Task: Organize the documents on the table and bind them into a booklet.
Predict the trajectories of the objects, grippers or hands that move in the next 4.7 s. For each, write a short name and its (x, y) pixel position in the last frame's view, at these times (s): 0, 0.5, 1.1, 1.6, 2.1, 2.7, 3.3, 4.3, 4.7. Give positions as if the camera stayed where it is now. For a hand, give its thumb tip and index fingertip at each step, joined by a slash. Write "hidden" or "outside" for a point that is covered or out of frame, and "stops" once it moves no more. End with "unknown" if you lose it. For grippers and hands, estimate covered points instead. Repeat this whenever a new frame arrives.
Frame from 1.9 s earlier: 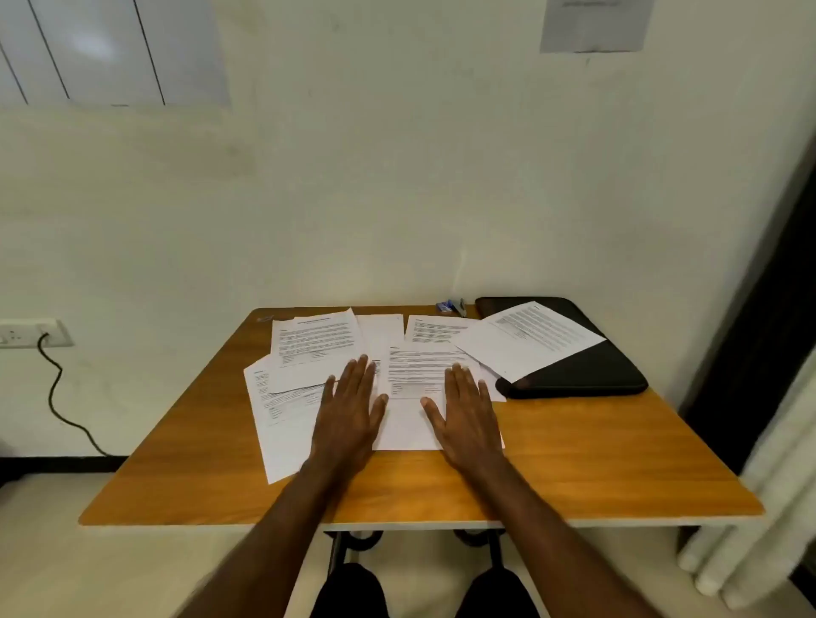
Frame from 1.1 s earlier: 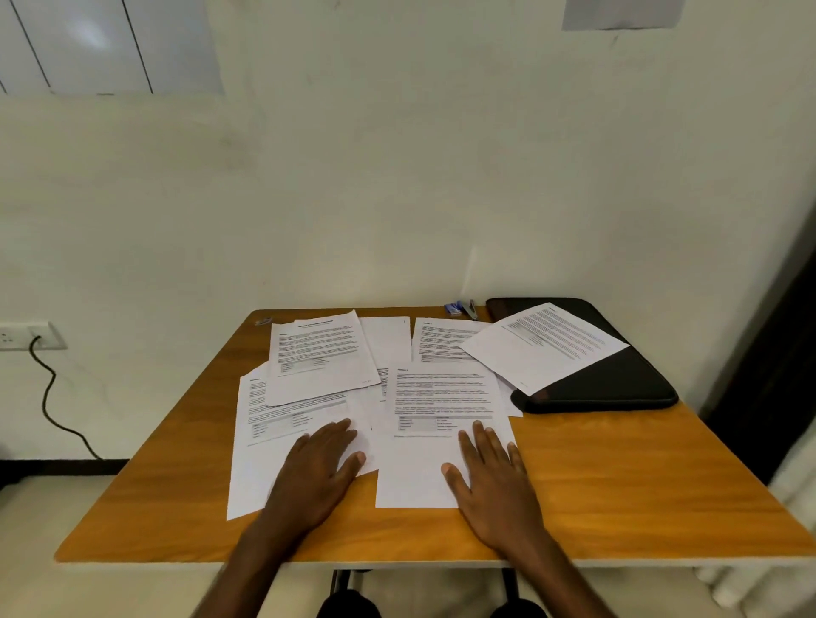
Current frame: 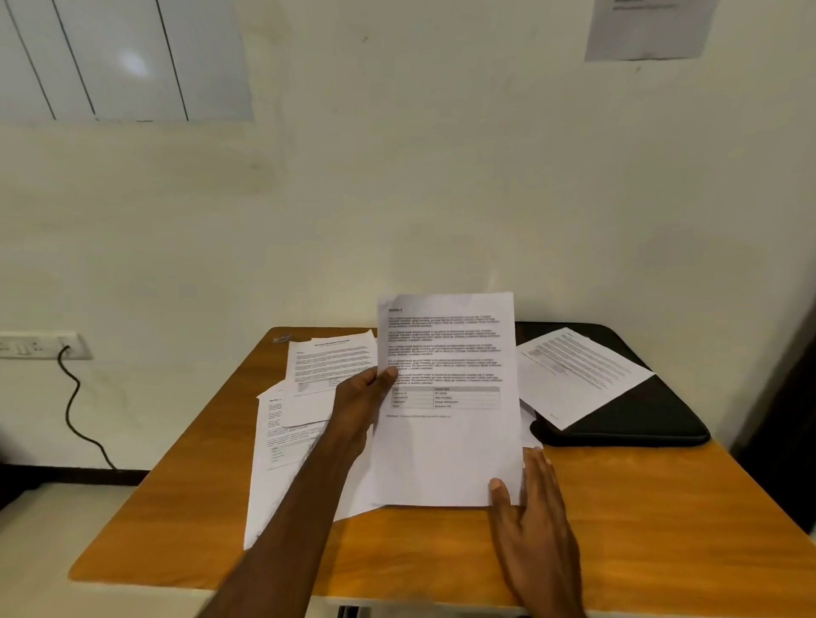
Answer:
printed sheet with text and table: (447, 398) (445, 403) (480, 456) (458, 521) stops
printed sheet with text and table: (574, 375) (574, 375) (574, 375) (567, 371) (542, 351) (463, 440) (447, 409) (473, 388) (513, 401)
left hand: (395, 370)/(398, 372) (393, 377)/(394, 377) (428, 450)/(428, 433) (427, 455)/(429, 448) (429, 449)/(430, 446) (420, 409)/(425, 417) (396, 390)/(402, 383) (408, 377)/(411, 368) (421, 389)/(426, 380)
right hand: (492, 482)/(531, 448) (499, 483)/(535, 454) (481, 478)/(506, 472) (526, 411)/(540, 383) (540, 376)/(548, 367) (492, 503)/(469, 489) (515, 479)/(503, 457) (546, 430)/(536, 428) (563, 401)/(563, 399)

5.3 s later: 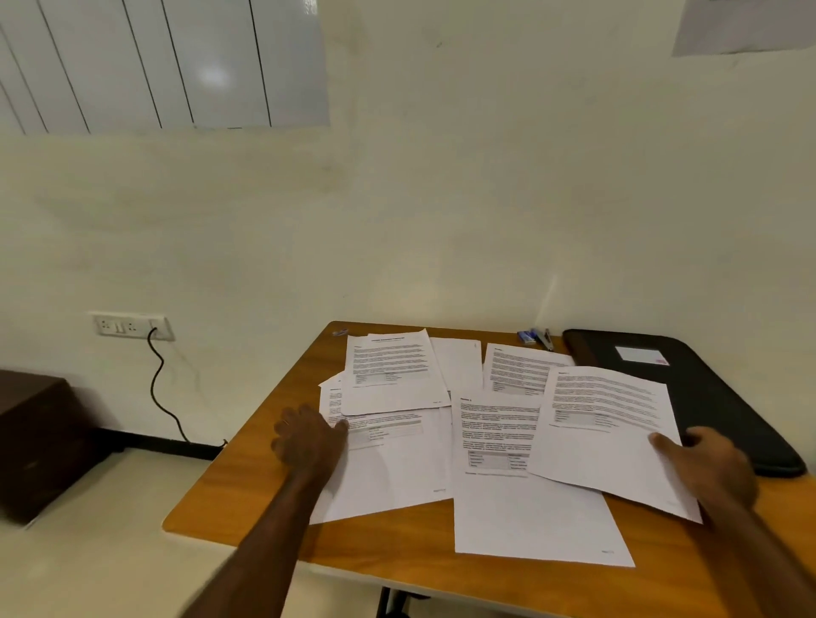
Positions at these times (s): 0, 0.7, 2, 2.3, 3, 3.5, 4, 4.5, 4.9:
printed sheet with text and table: (383, 452) (364, 441) hidden hidden (419, 455) (419, 454) (415, 476) stops
printed title page: (393, 371) (393, 371) (393, 371) (393, 371) (393, 371) (393, 371) (403, 348) (398, 337) (385, 266)
left hand: (345, 421)/(307, 416) (307, 415)/(304, 424) unknown
right hand: (658, 442)/(687, 446) (693, 443)/(691, 461) unknown

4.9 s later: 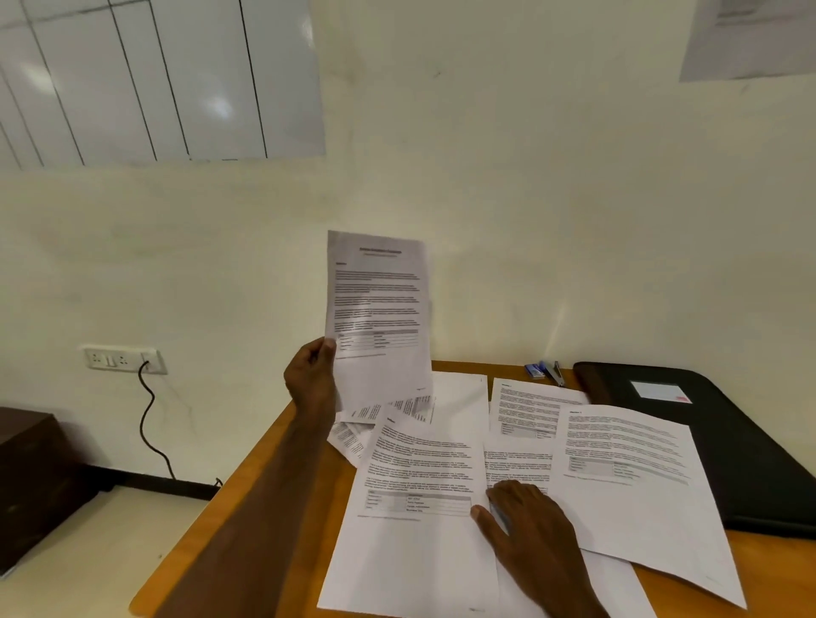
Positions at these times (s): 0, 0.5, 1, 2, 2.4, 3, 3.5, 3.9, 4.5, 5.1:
printed sheet with text and table: (635, 488) (635, 488) (635, 488) (621, 484) (628, 484) (612, 468) (601, 419) (604, 422) (576, 411) (553, 412)
printed title page: (379, 321) (481, 395) (524, 459) (419, 494) (418, 504) (433, 509) (434, 507) (440, 519) (462, 475) (491, 463)
left hand: (332, 343)/(334, 344) (390, 378)/(394, 378) (424, 382)/(432, 384) (343, 381)/(354, 376) (338, 394)/(349, 385) (344, 401)/(355, 388) (344, 399)/(355, 388) (345, 401)/(357, 389) (360, 380)/(377, 374) (403, 376)/(412, 380)
right hand: (478, 509)/(487, 504) (588, 373)/(557, 379) (543, 393)/(542, 373) (684, 460)/(700, 476) (673, 489)/(744, 518) (673, 473)/(674, 472) (674, 442)/(666, 430) (677, 447)/(671, 435) (642, 430)/(636, 421) (543, 425)/(538, 415)

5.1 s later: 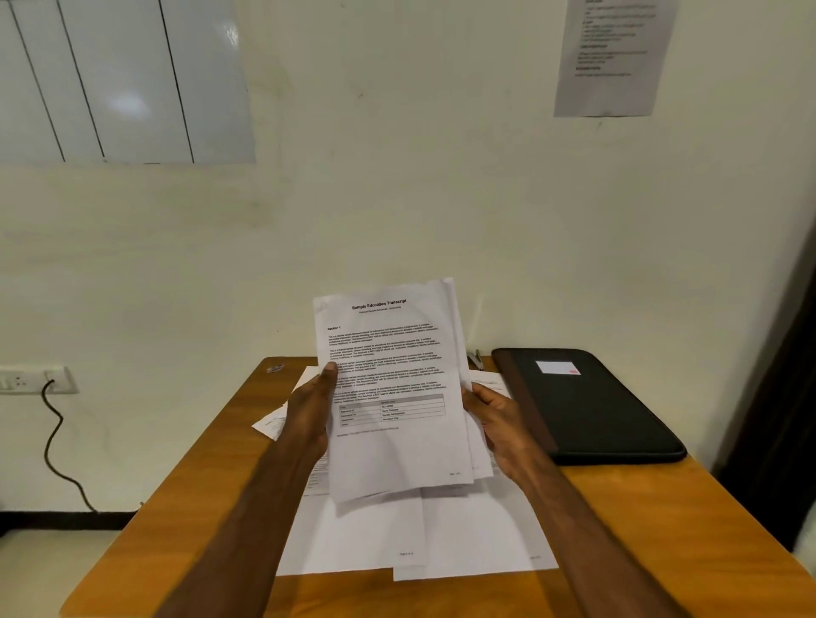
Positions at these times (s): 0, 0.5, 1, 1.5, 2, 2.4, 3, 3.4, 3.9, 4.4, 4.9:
printed sheet with text and table: (474, 516) (474, 516) (474, 516) (474, 516) (474, 516) (474, 516) (474, 516) (474, 516) (474, 516) (464, 482) (461, 477)
printed sheet with text and table: (357, 522) (357, 522) (357, 522) (352, 492) (344, 491) (356, 476) (447, 372) (472, 370) (447, 412) (351, 517) (351, 517)
printed title page: (393, 389) (395, 379) (408, 397) (294, 348) (241, 370) (252, 378) (299, 385) (324, 386) (293, 363) (284, 387) (295, 401)
left hand: (337, 361)/(345, 366) (344, 362)/(352, 364) (364, 401)/(367, 397) (255, 357)/(258, 360) (199, 379)/(201, 387) (210, 386)/(213, 390) (257, 381)/(262, 387) (281, 381)/(286, 382) (249, 367)/(256, 365) (239, 384)/(244, 385) (252, 398)/(255, 400)
right hand: (455, 391)/(453, 387) (455, 387)/(451, 383) (452, 406)/(446, 398) (396, 456)/(430, 465) (375, 476)/(416, 459) (400, 450)/(405, 444) (497, 367)/(495, 366) (512, 366)/(509, 365) (475, 404)/(476, 397) (392, 461)/(402, 445) (469, 438)/(503, 436)

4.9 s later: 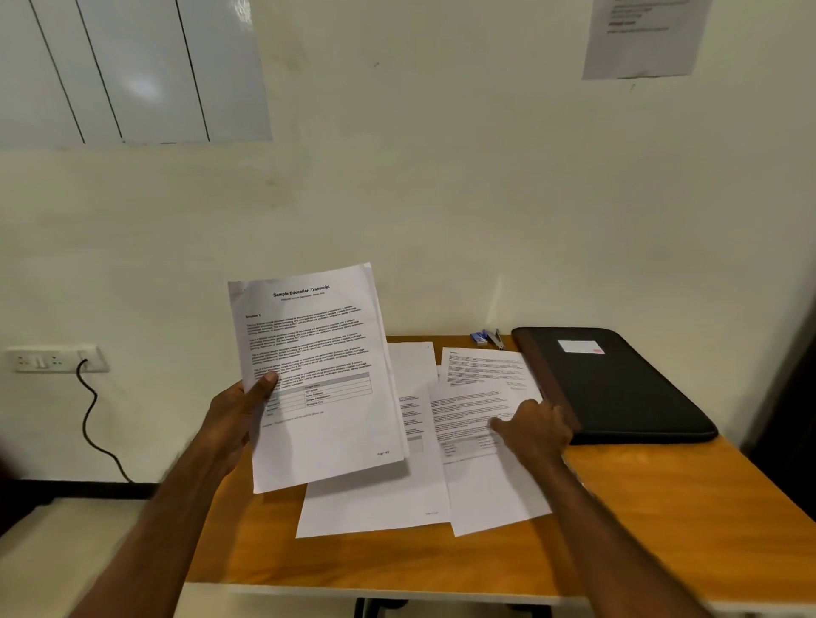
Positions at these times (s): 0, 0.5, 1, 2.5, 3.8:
printed sheet with text and table: (491, 452) (497, 446) (510, 402) (512, 347) (497, 323)
printed title page: (318, 378) (331, 388) (336, 383) (357, 352) (409, 356)
left hand: (276, 374)/(279, 377) (293, 387)/(292, 379) (295, 376)/(296, 373) (314, 344)/(319, 346) (372, 359)/(372, 354)
right hand: (491, 416)/(526, 415) (490, 436)/(531, 417) (536, 378)/(537, 378) (534, 336)/(531, 330) (459, 350)/(457, 342)

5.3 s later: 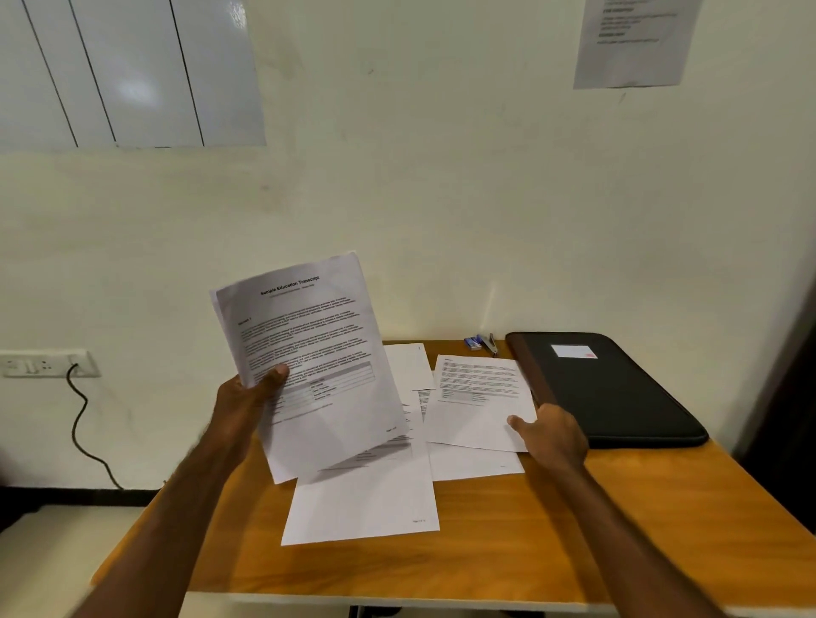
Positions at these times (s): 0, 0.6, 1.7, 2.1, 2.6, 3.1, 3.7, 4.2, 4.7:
printed sheet with text and table: (363, 487) (363, 487) (363, 487) (363, 487) (363, 487) (363, 487) (351, 466) (394, 404) (483, 370)
printed title page: (310, 366) (305, 373) (323, 375) (319, 375) (316, 376) (276, 388) (232, 398) (246, 399) (294, 387)
printed sheet with text and table: (482, 401) (478, 400) (490, 340) (500, 366) (506, 428) stops
left hand: (290, 369)/(285, 364) (281, 376)/(277, 371) (299, 372)/(293, 369) (290, 376)/(288, 368) (286, 375)/(287, 368) (252, 387)/(252, 378) (200, 397)/(198, 392) (215, 396)/(214, 391) (266, 387)/(266, 379)
right hand: (513, 415)/(534, 423) (517, 420)/(530, 425) (541, 393)/(541, 388) (555, 400)/(560, 400) (549, 438)/(577, 427) (398, 427)/(434, 430) (387, 449)/(423, 432) (454, 389)/(456, 387) (524, 366)/(524, 362)

